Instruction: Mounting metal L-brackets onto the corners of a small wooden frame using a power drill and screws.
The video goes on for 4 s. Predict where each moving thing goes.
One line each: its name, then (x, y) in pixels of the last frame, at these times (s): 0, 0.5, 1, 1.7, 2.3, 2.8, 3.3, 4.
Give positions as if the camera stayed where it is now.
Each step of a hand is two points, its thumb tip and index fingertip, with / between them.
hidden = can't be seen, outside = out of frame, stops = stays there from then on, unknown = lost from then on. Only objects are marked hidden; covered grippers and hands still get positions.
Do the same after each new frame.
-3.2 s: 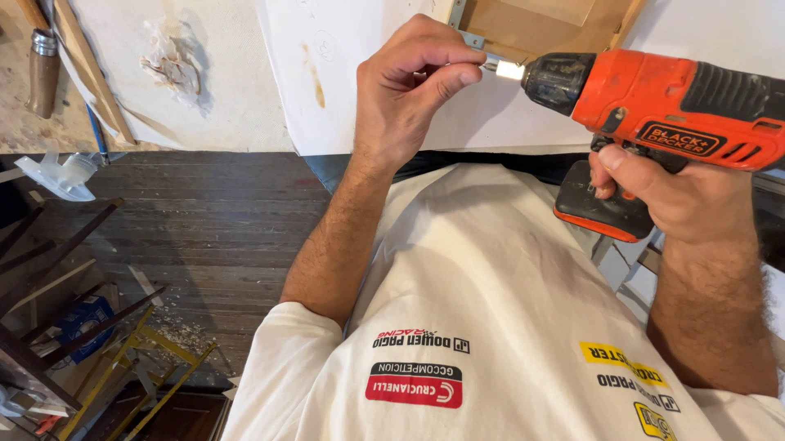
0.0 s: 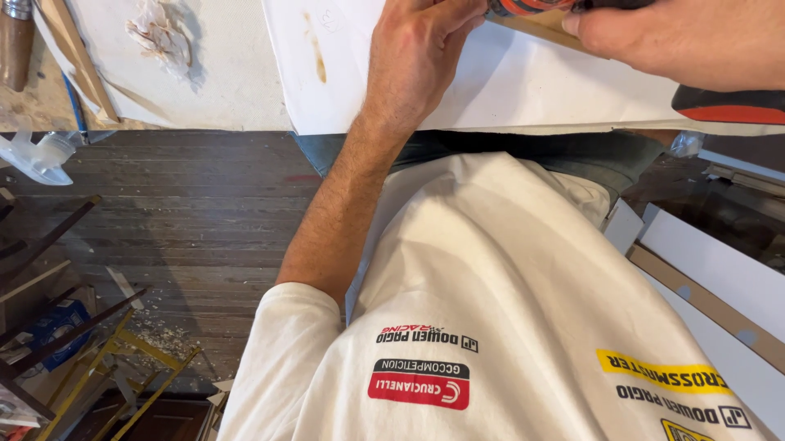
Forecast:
orange and black cordless drill: hidden hidden hidden (647, 121) (629, 180) (635, 177) (651, 167) (646, 167)
small wooden frame: (546, 25) (548, 23) (535, 44) (562, 5) stops
left hand: (477, 15)/(479, 4) (478, 11)/outside (465, 13)/outside (535, 69)/(550, 47) (536, 111)/(559, 86) (537, 104)/(543, 96) (546, 93)/(569, 74) (483, 67)/(482, 69)

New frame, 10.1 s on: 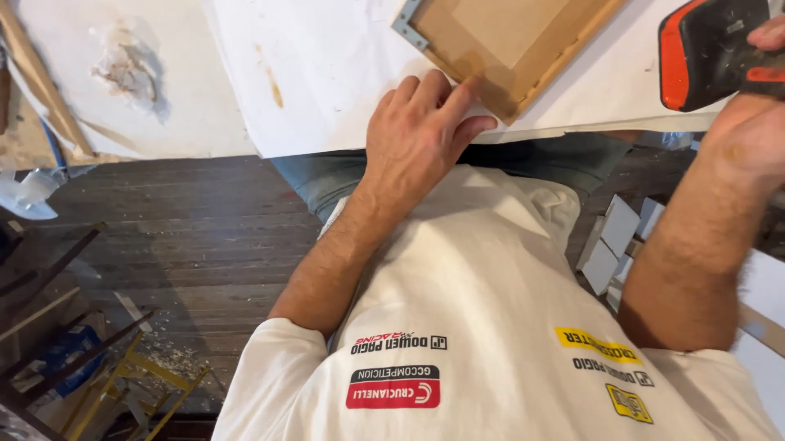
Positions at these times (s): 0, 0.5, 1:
orange and black cordless drill: hidden outside (783, 44)
small wooden frame: (509, 31) outside outside
left hand: (493, 119)/(467, 82) outside outside

